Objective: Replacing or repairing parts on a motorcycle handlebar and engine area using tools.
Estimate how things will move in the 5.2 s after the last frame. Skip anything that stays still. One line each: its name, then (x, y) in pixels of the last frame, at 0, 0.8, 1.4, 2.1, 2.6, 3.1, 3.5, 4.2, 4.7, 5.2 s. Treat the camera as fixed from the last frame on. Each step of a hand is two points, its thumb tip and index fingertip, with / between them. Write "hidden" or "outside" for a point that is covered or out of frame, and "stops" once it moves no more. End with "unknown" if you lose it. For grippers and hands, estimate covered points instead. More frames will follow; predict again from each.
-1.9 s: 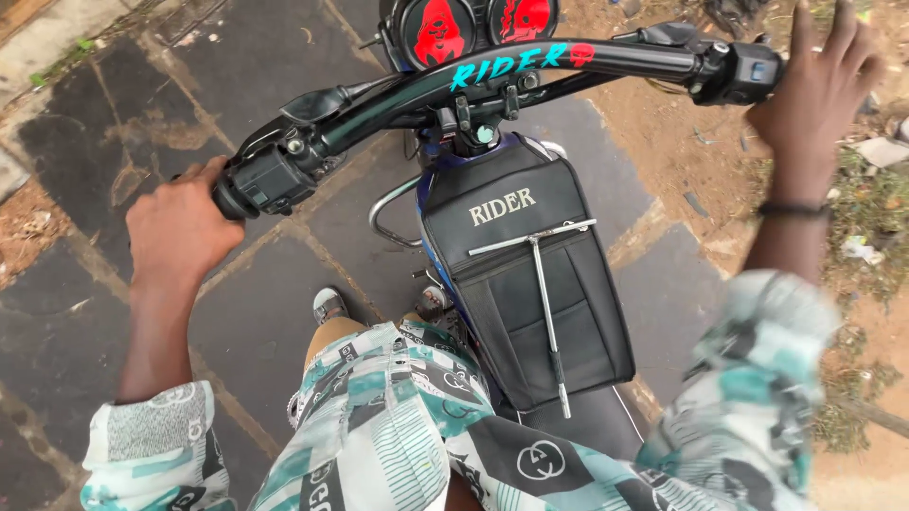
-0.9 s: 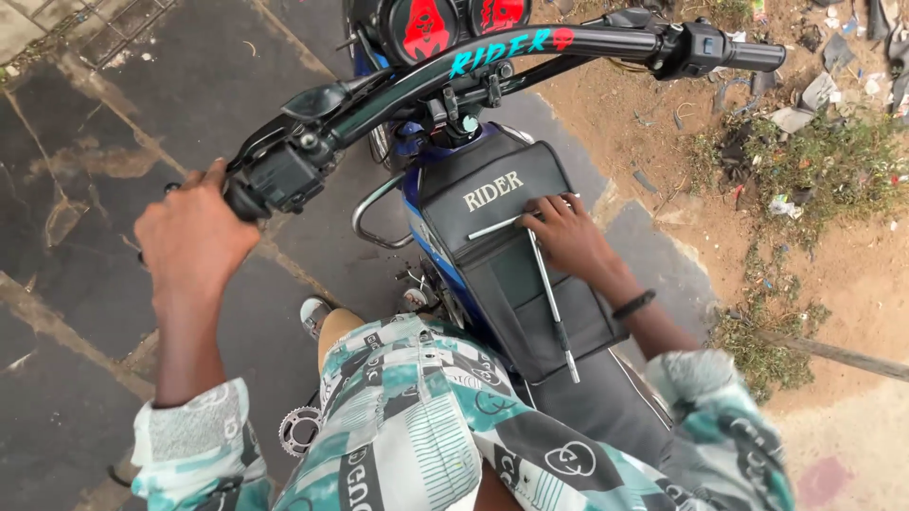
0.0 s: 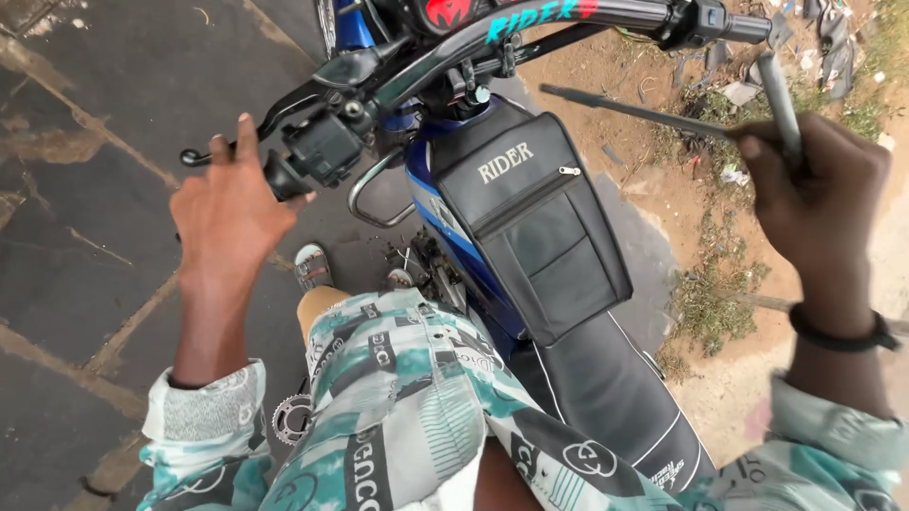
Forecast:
metal T-handle socket wrench: (689, 125) (613, 114) (615, 114) (618, 120) (609, 133) (601, 136) (606, 141) (608, 139) (595, 153) (587, 142)
black motorcycle handlebar with RIDER sticker: (500, 28) (500, 28) (500, 28) (500, 28) (500, 28) (500, 28) (500, 28) (509, 57) stops
left hand: (307, 205)/(238, 119) (470, 229)/(483, 207) (595, 121)/(607, 95) (579, 122)/(592, 101) (574, 131)/(583, 108) (609, 123)/(604, 120) (611, 125)/(608, 111) (628, 126)/(620, 117) (600, 155)/(607, 137) (595, 142)/(590, 137)
right hand: (740, 147)/(748, 146) (662, 112)/(662, 117) (658, 113)/(659, 120) (686, 140)/(673, 92) (675, 142)/(649, 118) (630, 142)/(611, 106) (641, 134)/(634, 122) (627, 138)/(640, 128) (650, 176)/(595, 174) (603, 147)/(629, 153)

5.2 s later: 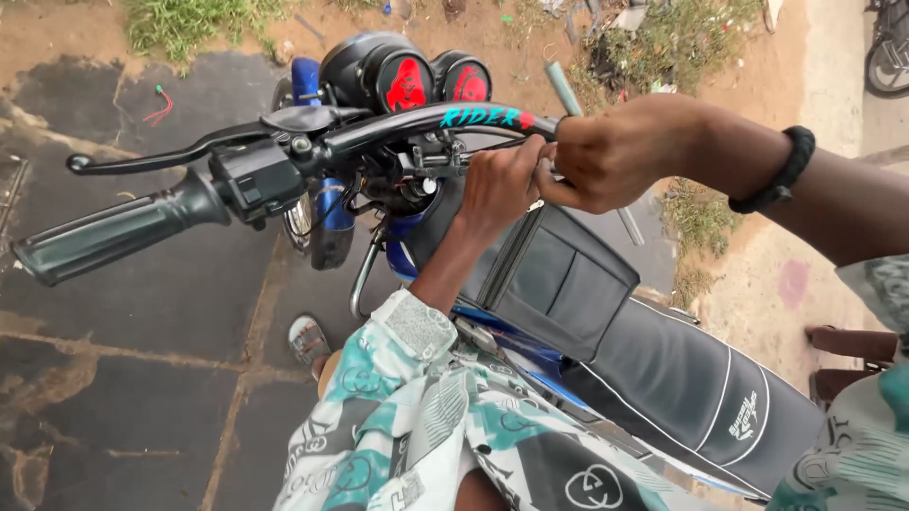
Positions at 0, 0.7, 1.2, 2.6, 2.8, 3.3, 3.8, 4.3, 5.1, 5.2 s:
metal T-handle socket wrench: (547, 162) (532, 180) (532, 179) (567, 173) (568, 184) (563, 189) (583, 161) (589, 171) (582, 149) (581, 149)
black motorcycle handlebar with RIDER sticker: (452, 116) (436, 120) (439, 123) (431, 117) (431, 117) (431, 117) (431, 117) (451, 109) (454, 97) (460, 89)
left hand: (552, 154)/(545, 152) (542, 181)/(533, 167) (539, 180)/(534, 165) (572, 167)/(556, 162) (578, 174)/(557, 172) (566, 183)/(565, 165) (568, 161)/(567, 143) (586, 174)/(579, 163) (707, 219)/(701, 216) (724, 214)/(711, 214)
right hand: (563, 163)/(588, 160) (558, 158)/(548, 159) (537, 181)/(538, 166) (602, 162)/(614, 123) (641, 172)/(645, 126) (570, 204)/(564, 153) (607, 161)/(608, 164) (642, 173)/(573, 193) (626, 106)/(653, 93) (625, 104)/(648, 91)

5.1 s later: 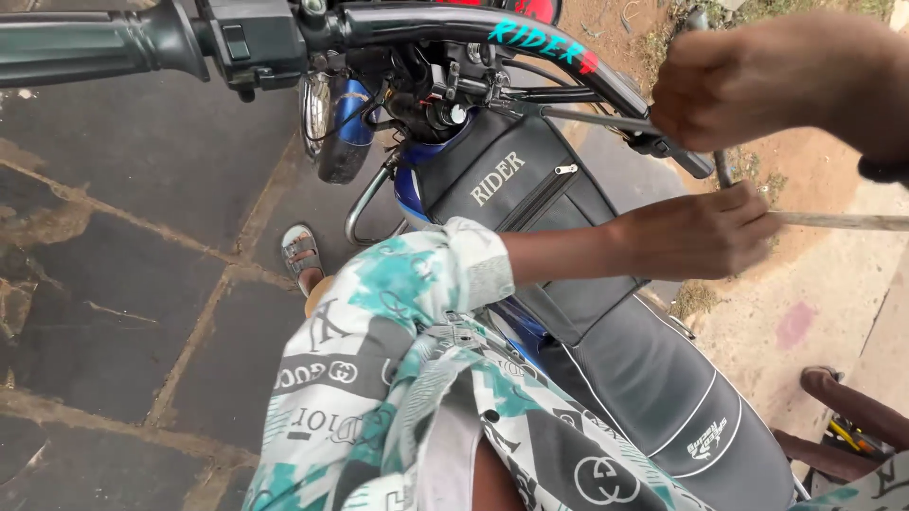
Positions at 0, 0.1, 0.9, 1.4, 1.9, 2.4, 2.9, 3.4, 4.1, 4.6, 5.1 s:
metal T-handle socket wrench: (625, 124) (624, 123) (655, 98) (673, 101) (684, 84) (698, 101) (750, 152) (748, 159) (719, 164) (710, 162) (679, 155)
black motorcycle handlebar with RIDER sticker: (497, 30) (506, 21) (506, 21) (527, 23) outside outside (609, 39) stops
left hand: (735, 232)/(730, 228) (755, 231)/(741, 228) (703, 278)/(682, 262) (760, 232)/(787, 217) (786, 169)/(790, 74) (725, 180)/(781, 109) (699, 218)/(740, 142) (679, 215)/(705, 158) (691, 210)/(718, 161) (715, 211)/(721, 165) (739, 122)/(733, 119)
right hand: (689, 86)/(726, 77) (690, 82)/(722, 74) (723, 74)/(757, 71) (721, 67)/(761, 72) (743, 43)/(775, 57) (771, 8)/(815, 63) (758, 76)/(778, 115) (774, 87)/(779, 137) (749, 90)/(750, 131) (709, 127)/(732, 124) (720, 137)/(742, 126)

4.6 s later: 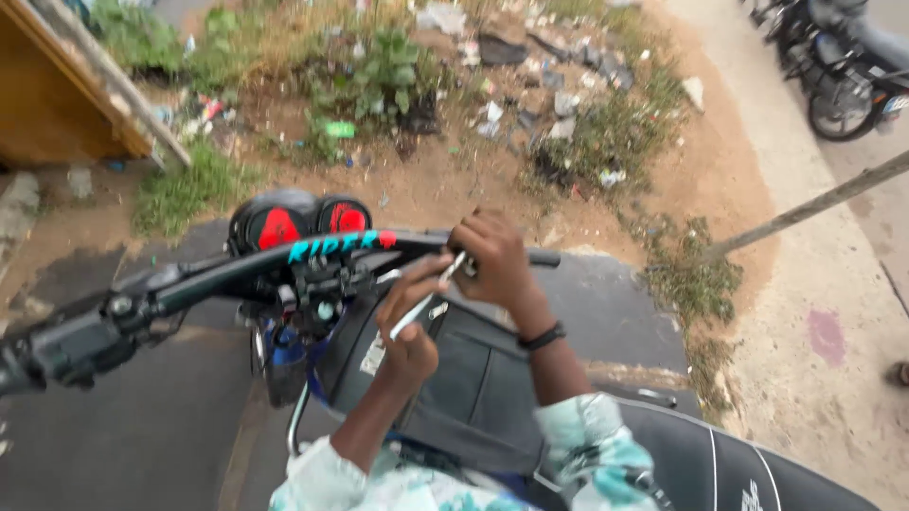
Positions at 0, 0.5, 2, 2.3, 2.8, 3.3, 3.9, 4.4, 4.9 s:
metal T-handle socket wrench: (438, 284) (429, 285) (462, 251) (444, 253) (438, 243) (436, 236) (444, 223) (432, 237) (442, 230)
black motorcycle handlebar with RIDER sticker: (313, 250) (313, 250) (313, 250) (313, 250) (323, 224) (331, 216) (347, 213) (353, 242) (356, 230)
left hand: (406, 329)/(444, 283) (437, 250)/(445, 247) (461, 255)/(442, 244) (450, 251)/(431, 242) (451, 243)/(427, 237) (440, 231)/(424, 213) (459, 216)/(446, 212) (451, 227)/(438, 216) (448, 228)/(443, 225)
right hand: (445, 255)/(459, 247) (440, 262)/(474, 244) (468, 245)/(486, 243) (444, 247)/(465, 245) (439, 237)/(469, 236) (455, 222)/(481, 225) (449, 220)/(469, 209) (432, 243)/(463, 233) (481, 234)/(483, 244)

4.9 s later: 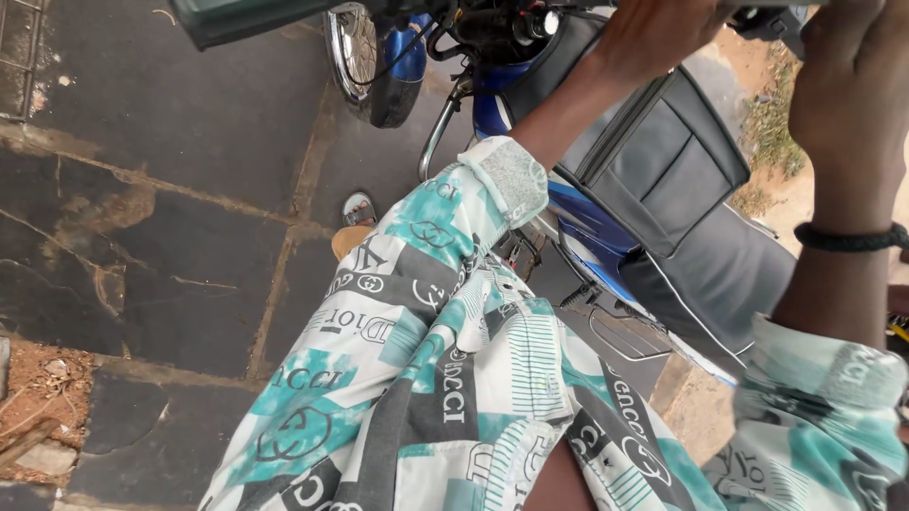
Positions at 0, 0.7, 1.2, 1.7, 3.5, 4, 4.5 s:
metal T-handle socket wrench: (753, 3) outside outside outside hidden hidden (817, 236)
black motorcycle handlebar with RIDER sticker: outside outside outside outside (676, 39) stops
left hand: (746, 2)/outside outside outside outside unknown
right hand: (860, 27)/(834, 44) (772, 11)/outside unknown

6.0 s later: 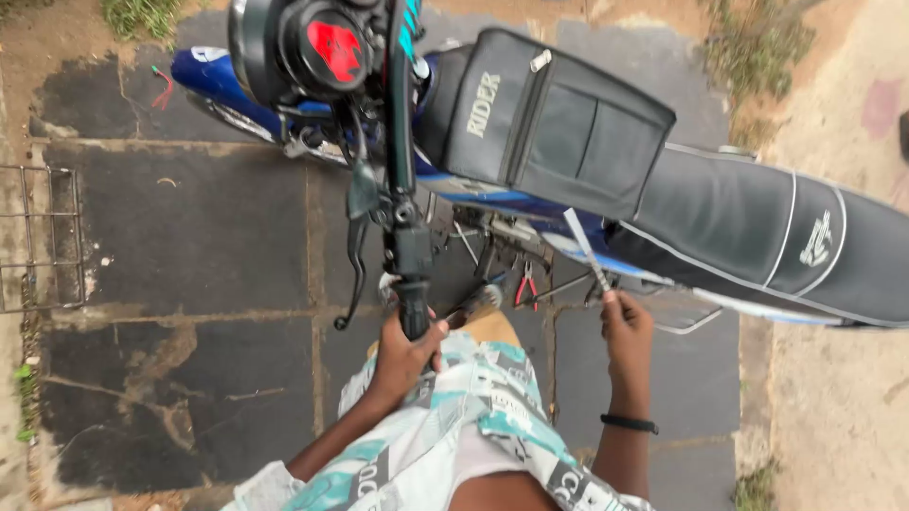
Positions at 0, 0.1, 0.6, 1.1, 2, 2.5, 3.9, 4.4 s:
metal T-handle socket wrench: (589, 255) (630, 258) (743, 137) (643, 103) (638, 88) stops
black motorcycle handlebar with RIDER sticker: (402, 57) (411, 53) (461, 84) (436, 142) outside (489, 0) outside outside
left hand: (444, 328)/(432, 323) (450, 322)/(438, 315) (495, 300)/(462, 299) (475, 250)/(456, 249) (487, 234)/(437, 202) (495, 245)/(443, 226) (469, 228)/(460, 227) (472, 224)/(460, 215)
right hand: (604, 294)/(595, 298) (644, 300)/(634, 305) (715, 168)/(709, 150) (574, 88)/(563, 103) outside outside outside outside

